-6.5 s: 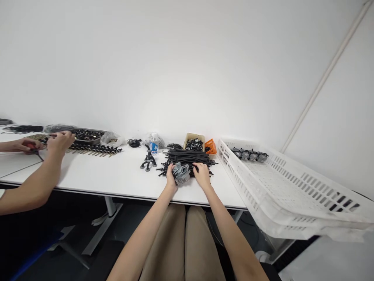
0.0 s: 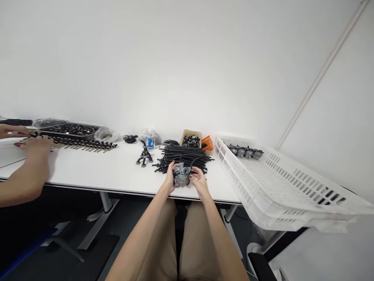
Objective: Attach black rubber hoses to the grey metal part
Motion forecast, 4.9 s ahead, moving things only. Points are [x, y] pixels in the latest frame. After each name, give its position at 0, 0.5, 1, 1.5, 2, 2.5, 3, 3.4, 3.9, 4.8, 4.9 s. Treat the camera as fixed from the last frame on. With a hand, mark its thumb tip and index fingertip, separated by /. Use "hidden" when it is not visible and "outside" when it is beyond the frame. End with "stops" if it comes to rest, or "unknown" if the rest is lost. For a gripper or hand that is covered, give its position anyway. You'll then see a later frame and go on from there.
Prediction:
grey metal carburetor body: [181, 176] [182, 178] [183, 177] [185, 172] [178, 167] [180, 168] [181, 169] [183, 172] [185, 172] stops
black rubber hose: [197, 162] [194, 169] [194, 170] [195, 169] [188, 176] [190, 176] [191, 175] [191, 175] [190, 170] stops
right hand: [189, 175]/[193, 168] [188, 179]/[188, 166] [189, 177]/[191, 164] [196, 170]/[195, 167] [188, 177]/[187, 172] [192, 177]/[190, 174] [192, 176]/[191, 174] [192, 177]/[192, 175] [189, 173]/[191, 166] stops

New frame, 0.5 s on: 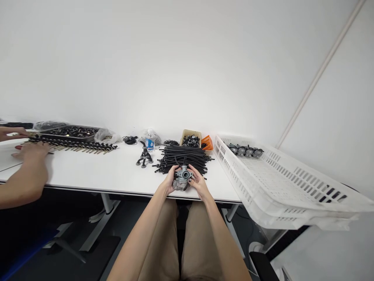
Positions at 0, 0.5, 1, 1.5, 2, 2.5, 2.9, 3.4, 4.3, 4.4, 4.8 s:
grey metal carburetor body: [182, 178] [183, 177] [185, 173] [178, 167] [180, 169] [181, 170] [183, 172] stops
black rubber hose: [193, 169] [194, 170] [195, 169] [188, 176] [190, 176] [191, 175] [191, 175] [189, 170] stops
right hand: [188, 179]/[188, 166] [189, 177]/[190, 165] [196, 170]/[195, 167] [188, 177]/[187, 172] [192, 177]/[190, 174] [192, 176]/[191, 174] [192, 177]/[192, 175] [189, 173]/[191, 166] [189, 175]/[194, 166] [189, 175]/[194, 166] [191, 172]/[195, 166]

